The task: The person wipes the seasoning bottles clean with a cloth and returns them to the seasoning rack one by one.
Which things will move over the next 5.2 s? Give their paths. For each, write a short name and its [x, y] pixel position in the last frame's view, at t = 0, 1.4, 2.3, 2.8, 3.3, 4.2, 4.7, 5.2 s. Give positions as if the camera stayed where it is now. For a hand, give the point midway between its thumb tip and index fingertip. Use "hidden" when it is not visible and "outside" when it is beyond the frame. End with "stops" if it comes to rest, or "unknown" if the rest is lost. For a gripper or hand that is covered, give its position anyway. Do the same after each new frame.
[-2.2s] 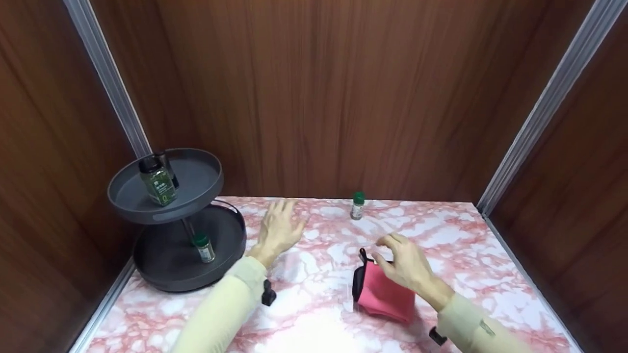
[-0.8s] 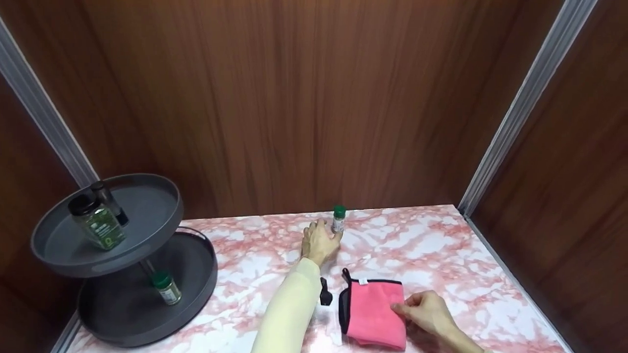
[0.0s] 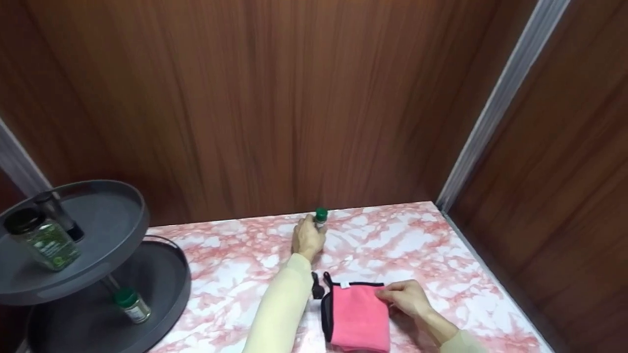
small seasoning bottle with green cap: [321, 220] [297, 264] [300, 301] [317, 321] [317, 325] [314, 326] [321, 332] [315, 328]
pink cloth with black trim: [357, 317] outside outside outside outside outside outside outside
left hand: [328, 221] [302, 259] [308, 285] [323, 299] [322, 303] [320, 308] stops
right hand: [382, 291] [377, 289] [364, 256] [352, 268] [351, 285] [348, 291] stops

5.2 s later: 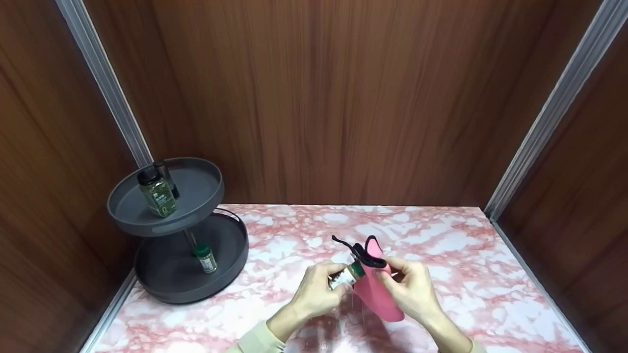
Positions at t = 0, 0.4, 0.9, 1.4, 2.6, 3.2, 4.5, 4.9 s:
small seasoning bottle with green cap: [347, 276] [352, 283] [352, 276] [349, 269] [350, 257] [352, 255] [337, 265] [328, 272]
pink cloth with black trim: [376, 286] [376, 295] [377, 286] [374, 277] [364, 291] [367, 287] [368, 281] [372, 284]
left hand: [355, 278] [358, 284] [358, 278] [358, 270] [359, 256] [360, 253] [345, 263] [336, 272]

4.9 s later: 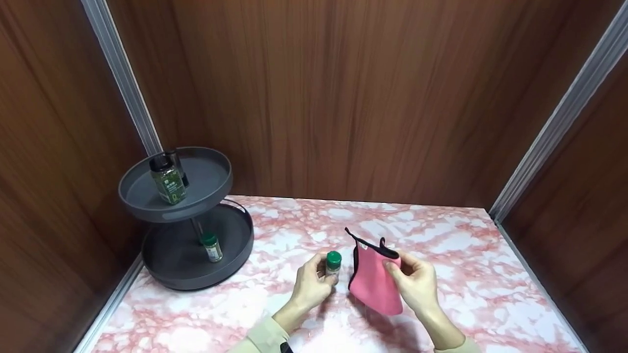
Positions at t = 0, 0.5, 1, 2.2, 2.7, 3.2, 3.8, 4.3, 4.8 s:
small seasoning bottle with green cap: [333, 266] [325, 272] [324, 271] [336, 264] [348, 261] [348, 253] [351, 258] [349, 253] [347, 249]
pink cloth with black trim: [376, 278] [375, 275] [375, 279] [369, 273] [366, 278] [361, 287] [368, 274] [367, 279] [360, 289]
left hand: [340, 266] [333, 270] [331, 271] [344, 263] [356, 259] [357, 251] [360, 255] [360, 252] [357, 247]
right hand: [390, 255] [390, 258] [389, 261] [384, 253] [373, 252] [369, 262] [372, 247] [371, 251] [368, 260]

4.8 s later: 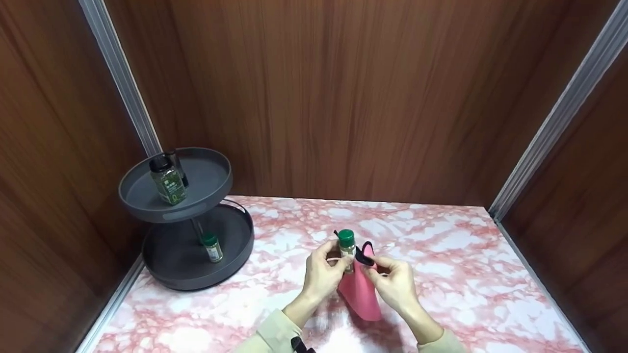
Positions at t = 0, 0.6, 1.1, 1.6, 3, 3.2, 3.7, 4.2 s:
small seasoning bottle with green cap: [346, 248] [349, 260] [340, 266] [333, 275] [341, 269] [347, 267] [346, 255] [348, 259]
pink cloth with black trim: [360, 287] [369, 271] [369, 271] [372, 276] [367, 273] [367, 275] [362, 288] [363, 288]
left hand: [356, 246] [359, 258] [348, 264] [340, 275] [349, 268] [354, 265] [354, 255] [356, 256]
right hand: [368, 259] [373, 243] [382, 247] [385, 251] [377, 250] [372, 249] [367, 261] [369, 257]

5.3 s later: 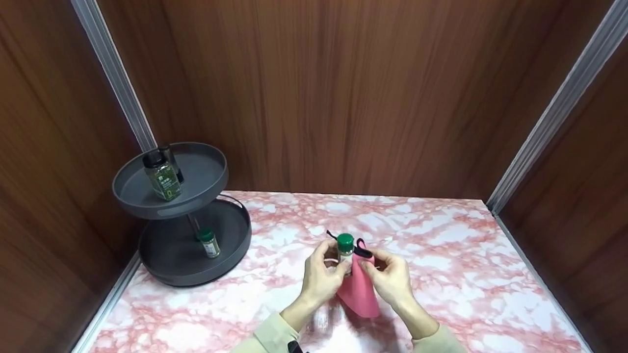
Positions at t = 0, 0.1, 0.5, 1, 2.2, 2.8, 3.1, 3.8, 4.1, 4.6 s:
small seasoning bottle with green cap: [345, 252] [344, 254] [343, 256] [340, 254] [323, 269] [324, 269] [322, 267] [336, 258] [346, 254] [345, 242]
pink cloth with black trim: [360, 284] [361, 284] [360, 285] [357, 290] [371, 266] [372, 267] [372, 267] [367, 261] [367, 264] [361, 274]
left hand: [353, 251] [353, 252] [351, 256] [348, 253] [331, 268] [332, 267] [329, 264] [344, 256] [353, 252] [353, 240]
right hand: [365, 253] [364, 249] [363, 253] [366, 261] [387, 244] [388, 243] [386, 243] [382, 240] [373, 237] [365, 246]

